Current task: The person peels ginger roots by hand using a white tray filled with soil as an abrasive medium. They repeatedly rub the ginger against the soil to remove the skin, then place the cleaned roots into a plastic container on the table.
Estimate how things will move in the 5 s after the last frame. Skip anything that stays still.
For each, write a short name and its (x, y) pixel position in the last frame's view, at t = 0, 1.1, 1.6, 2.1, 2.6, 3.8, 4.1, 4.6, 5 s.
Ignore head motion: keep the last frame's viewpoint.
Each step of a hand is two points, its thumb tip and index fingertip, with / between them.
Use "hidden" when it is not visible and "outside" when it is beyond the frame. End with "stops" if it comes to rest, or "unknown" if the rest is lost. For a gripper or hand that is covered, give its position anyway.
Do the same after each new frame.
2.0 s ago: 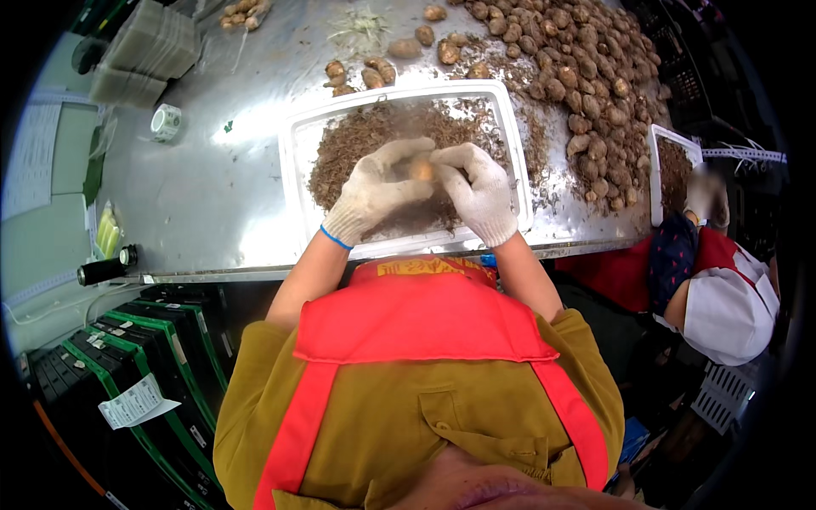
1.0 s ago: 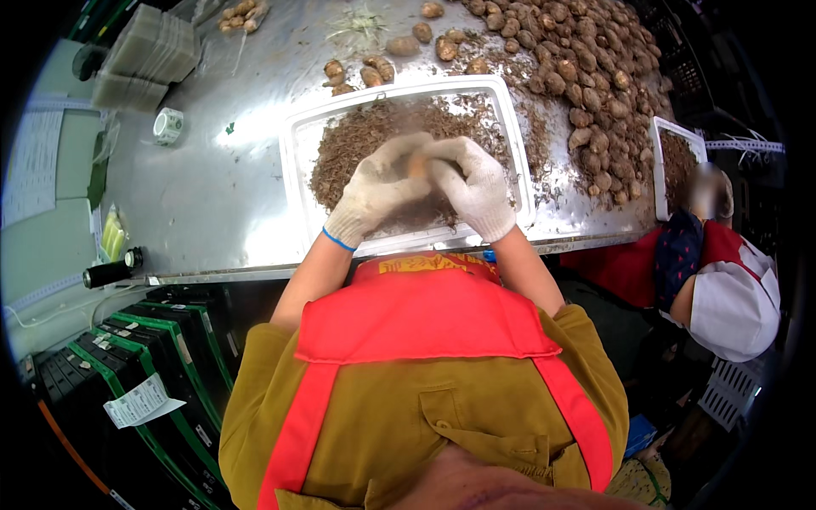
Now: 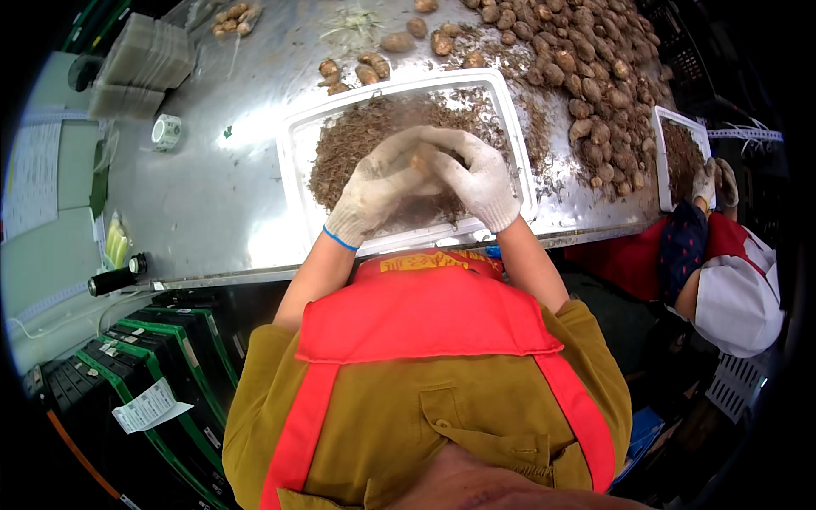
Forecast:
small brown root tuber: (418, 161) (415, 154) (415, 149) (414, 157) (425, 90) (424, 71) stops
large brown root tuber: hidden hidden hidden hidden hidden (523, 89) (448, 133) (416, 142) (406, 131)
left hand: (422, 170)/(423, 132) (392, 144)/(425, 149) (382, 139)/(432, 153) (396, 138)/(426, 162) (411, 158)/(419, 175) (417, 153)/(425, 154) (422, 147)/(426, 123) (417, 162)/(408, 126) (398, 145)/(398, 121)
right hand: (437, 151)/(428, 140) (429, 162)/(427, 142) (455, 142)/(455, 132) (431, 144)/(418, 138) (429, 97)/(429, 78) (530, 96)/(529, 77) (458, 143)/(446, 119) (438, 138)/(434, 128) (423, 165)/(419, 160)

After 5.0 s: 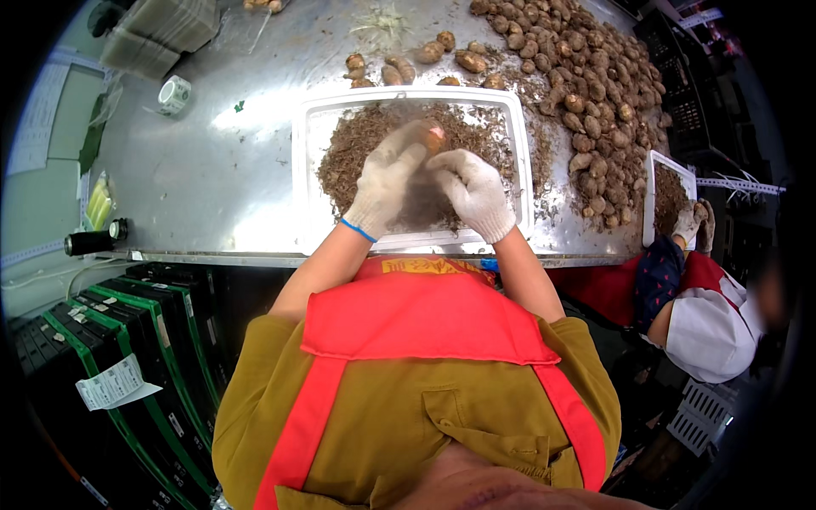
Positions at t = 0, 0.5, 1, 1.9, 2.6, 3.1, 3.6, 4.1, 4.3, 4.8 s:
large brown root tuber: (427, 136) (430, 141) (437, 148) (425, 156) (425, 162) (434, 165) (433, 166) (435, 174) stops
left hand: (419, 148)/(419, 126) (422, 159)/(424, 121) (426, 163)/(429, 128) (434, 169)/(429, 142) (439, 177)/(432, 153) (445, 181)/(433, 148) (445, 185)/(426, 131) (446, 194)/(429, 131) (447, 197)/(433, 134) (447, 204)/(437, 132)
right hand: (440, 172)/(436, 166) (453, 146)/(454, 141) (465, 138)/(459, 130) (448, 161)/(441, 145) (447, 161)/(442, 153) (460, 159)/(450, 153) (462, 163)/(450, 154) (462, 154)/(451, 151) (453, 175)/(443, 167) (446, 175)/(438, 161)

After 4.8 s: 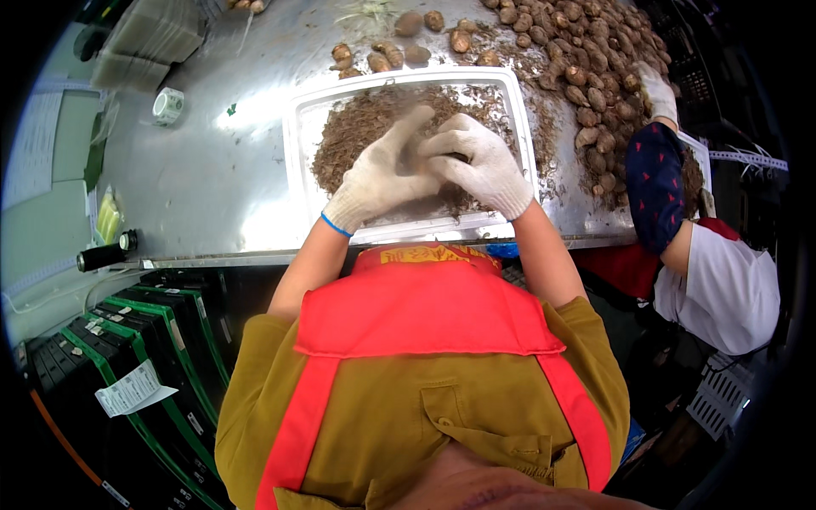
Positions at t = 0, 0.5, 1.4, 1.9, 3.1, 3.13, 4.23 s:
left hand: (441, 191)/(427, 115) (432, 196)/(426, 120) (431, 196)/(421, 116) (423, 188)/(421, 113) (427, 186)/(418, 112) stops
right hand: (438, 160)/(429, 146) (449, 156)/(438, 149) (443, 154)/(433, 139) (440, 152)/(433, 142) (428, 154)/(425, 146) (432, 146)/(429, 139) (455, 123)/(452, 121)

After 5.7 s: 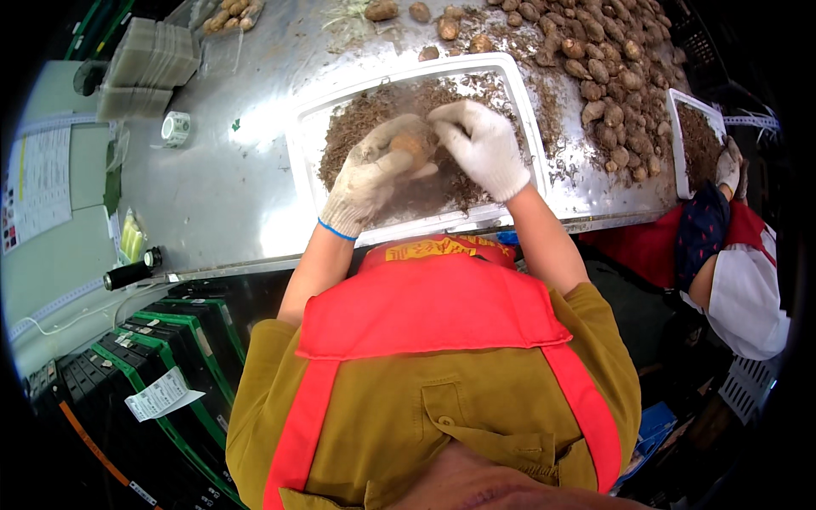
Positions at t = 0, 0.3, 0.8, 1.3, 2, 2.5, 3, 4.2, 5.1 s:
left hand: (407, 153)/(414, 120) (409, 149)/(408, 115) (409, 151)/(411, 116) (414, 158)/(407, 113) (396, 143)/(421, 124) (399, 139)/(419, 126) (402, 143)/(413, 122) (424, 178)/(412, 110) (387, 149)/(416, 113)
right hand: (440, 131)/(436, 117) (436, 140)/(431, 126) (437, 139)/(434, 121) (435, 137)/(430, 129) (420, 151)/(418, 130) (432, 143)/(426, 130) (435, 150)/(433, 139) (454, 108)/(447, 107) (466, 129)/(459, 124)

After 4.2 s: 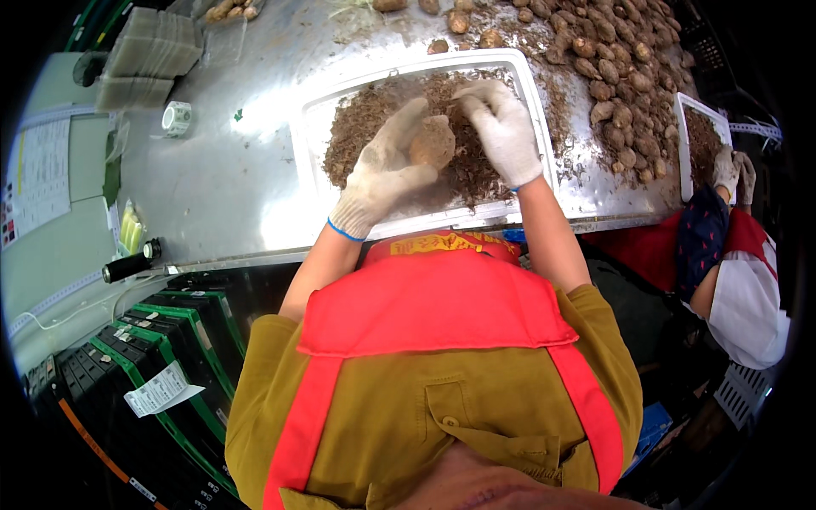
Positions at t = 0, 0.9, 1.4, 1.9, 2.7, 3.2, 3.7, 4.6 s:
large brown root tuber: (431, 143) (425, 137) (421, 136) (426, 141) (416, 137) (418, 151) (413, 141) (407, 147)
left hand: (433, 173)/(421, 104) (396, 142)/(425, 107) (392, 122)/(433, 117) (390, 121)/(439, 128) (379, 121)/(431, 119) (427, 143)/(429, 118) (387, 111)/(442, 120) (380, 118)/(423, 133)
right hand: (465, 103)/(457, 102) (476, 125)/(469, 119) (457, 139)/(457, 121) (457, 127)/(453, 119) (458, 142)/(442, 124) (446, 159)/(424, 140) (446, 143)/(436, 136) (436, 150)/(424, 128)

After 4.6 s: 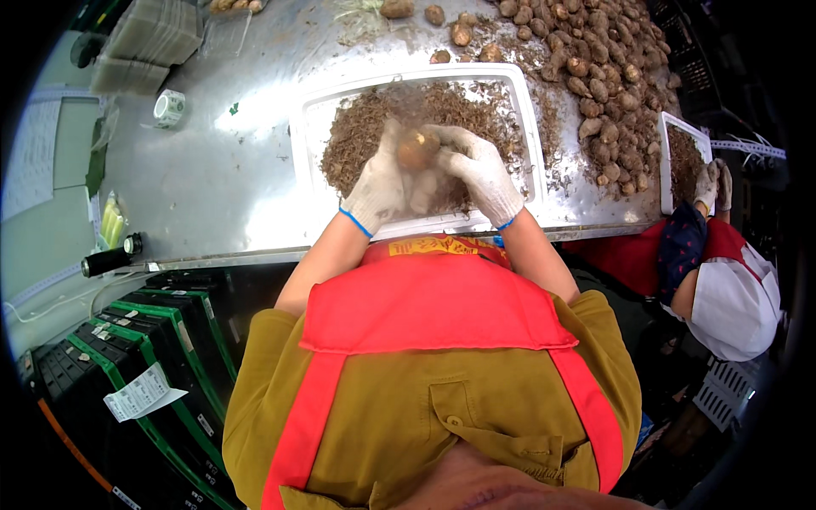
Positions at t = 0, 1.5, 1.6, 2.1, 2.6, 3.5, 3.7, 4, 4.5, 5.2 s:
large brown root tuber: (416, 149) (389, 138) (388, 137) (385, 136) (412, 33) outside outside outside outside hidden
oblong brown root tuber: hidden hidden hidden hidden hidden hidden (563, 71) (563, 71) (578, 63) (521, 94)
left hand: (384, 121)/(424, 138) (344, 111)/(389, 113) (342, 114)/(387, 112) (350, 108)/(388, 107) (377, 52)/(386, 53) (384, 125)/(416, 90) (350, 119)/(380, 91) (368, 132)/(371, 117) (386, 123)/(391, 116) (468, 132)/(455, 97)
right hand: (439, 155)/(426, 134) (530, 130)/(542, 117) (529, 130)/(542, 117) (528, 131)/(540, 119) (523, 130)/(534, 119) (434, 146)/(434, 120) (458, 142)/(458, 118) (508, 129)/(503, 110) (569, 74)/(578, 58) (539, 97)/(508, 77)

